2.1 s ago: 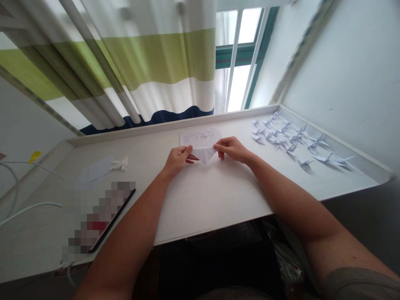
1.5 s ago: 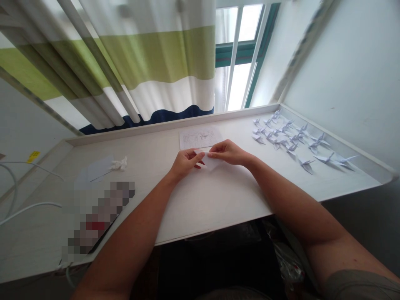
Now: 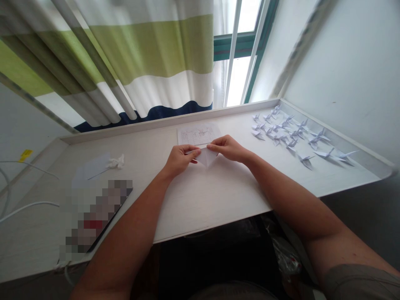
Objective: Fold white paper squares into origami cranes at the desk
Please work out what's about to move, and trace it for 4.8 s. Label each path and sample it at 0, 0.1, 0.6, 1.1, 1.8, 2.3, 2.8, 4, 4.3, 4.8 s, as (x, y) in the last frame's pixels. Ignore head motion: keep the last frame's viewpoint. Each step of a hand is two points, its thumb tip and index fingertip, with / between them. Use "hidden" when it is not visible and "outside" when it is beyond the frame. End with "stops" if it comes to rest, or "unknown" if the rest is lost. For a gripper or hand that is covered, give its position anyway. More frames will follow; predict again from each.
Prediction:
folded white origami paper: (206, 156) (205, 156) (203, 160) (200, 148) (199, 150) (204, 156) (210, 167) (208, 159) (205, 154) (201, 146)
left hand: (204, 151)/(202, 152) (202, 151)/(200, 151) (204, 152)/(202, 155) (204, 150)/(201, 153) (202, 150)/(202, 154) (205, 154)/(201, 163) (211, 166)/(207, 174) (210, 160)/(209, 161) (207, 154)/(204, 158) (204, 149)/(201, 154)

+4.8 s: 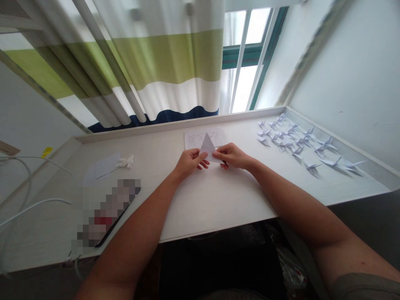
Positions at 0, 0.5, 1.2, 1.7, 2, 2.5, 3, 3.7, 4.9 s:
folded white origami paper: (208, 149) (211, 157) (206, 154) (211, 152) (210, 150) (208, 149) stops
left hand: (212, 152)/(207, 157) (212, 158)/(209, 161) (211, 151)/(202, 159) (215, 158)/(204, 166) (205, 152)/(200, 158) (204, 152)/(201, 149) (200, 149)/(197, 147) (187, 135)/(198, 147) (201, 155)/(203, 148)
right hand: (211, 153)/(219, 163) (211, 153)/(218, 162) (204, 166)/(203, 148) (211, 152)/(212, 158) (213, 148)/(213, 153) (214, 148)/(212, 148) stops

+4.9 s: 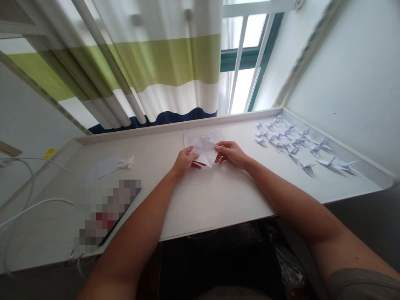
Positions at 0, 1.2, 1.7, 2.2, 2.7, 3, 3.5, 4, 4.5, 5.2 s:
folded white origami paper: (206, 152) (212, 147) (210, 150) (209, 152) (202, 143) (204, 144) (205, 147) (209, 147) stops
left hand: (201, 155)/(202, 149) (203, 158)/(209, 146) (208, 155)/(204, 140) (209, 156)/(201, 136) (207, 152)/(186, 133) (209, 153)/(187, 132) (203, 147)/(197, 144) (202, 147)/(199, 141) (206, 148)/(198, 151) (208, 150)/(202, 149)
right hand: (212, 147)/(214, 150) (218, 141)/(218, 144) (214, 149)/(214, 138) (214, 149)/(211, 139) (212, 147)/(211, 134) (208, 155)/(211, 129) (210, 148)/(208, 145) (215, 143)/(212, 141) (210, 148)/(213, 151) (211, 147)/(213, 145)

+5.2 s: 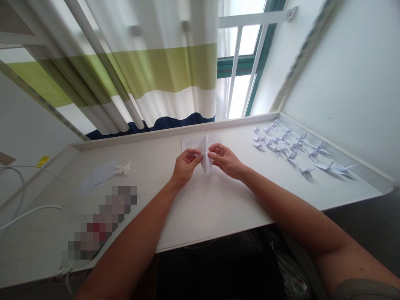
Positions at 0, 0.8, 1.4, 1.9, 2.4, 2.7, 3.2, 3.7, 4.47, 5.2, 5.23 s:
folded white origami paper: (206, 155) (205, 156) (205, 150) (207, 154) (210, 160) (209, 164) (210, 161) (211, 163) (208, 159) (209, 154) (211, 154)
left hand: (205, 156)/(200, 154) (205, 154)/(197, 157) (205, 154)/(199, 156) (206, 153)/(204, 155) (207, 152)/(210, 157) (208, 152)/(212, 163) (210, 154)/(213, 161) (209, 155)/(215, 158) (208, 159)/(214, 158) (208, 157)/(217, 153) (208, 156)/(217, 154)
right hand: (208, 153)/(210, 151) (205, 154)/(206, 155) (205, 156)/(207, 144) (200, 178)/(207, 134) (198, 178)/(206, 135) (200, 182)/(201, 139) (200, 187)/(203, 139) (206, 195)/(206, 136) (204, 183)/(209, 134) (203, 164)/(210, 142) (203, 163)/(210, 142)

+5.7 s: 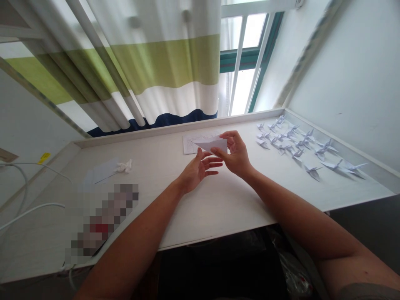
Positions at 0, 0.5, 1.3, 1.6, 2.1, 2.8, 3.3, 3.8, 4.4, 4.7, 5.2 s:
folded white origami paper: (214, 146) (213, 148) (207, 150) stops
left hand: (204, 147)/(219, 153) (209, 152)/(199, 141) (206, 151)/(201, 146) (205, 150)/(200, 145) (207, 153)/(202, 146) (208, 154)/(205, 151) (208, 152)/(204, 147) (209, 152)/(205, 148) (211, 153)/(206, 150) (209, 151)/(205, 150) (208, 150)/(204, 150)
right hand: (211, 149)/(219, 140) (218, 139)/(223, 141) (210, 151)/(211, 145) (210, 153)/(209, 149) (211, 149)/(211, 142) (209, 153)/(208, 152) (210, 152)/(209, 147) (209, 152)/(208, 149) (207, 153)/(207, 151) stops

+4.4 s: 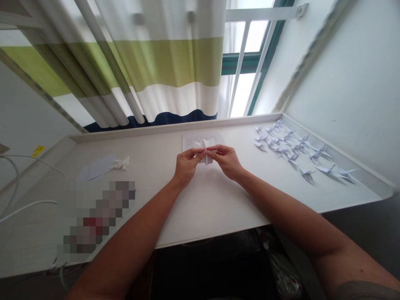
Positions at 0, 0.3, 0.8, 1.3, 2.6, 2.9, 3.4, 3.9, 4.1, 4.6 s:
left hand: (210, 153)/(205, 150) (209, 152)/(205, 150) (207, 151)/(204, 151) (207, 151)/(204, 152) (208, 156)/(206, 151) (207, 155)/(200, 156) (204, 152)/(201, 154) stops

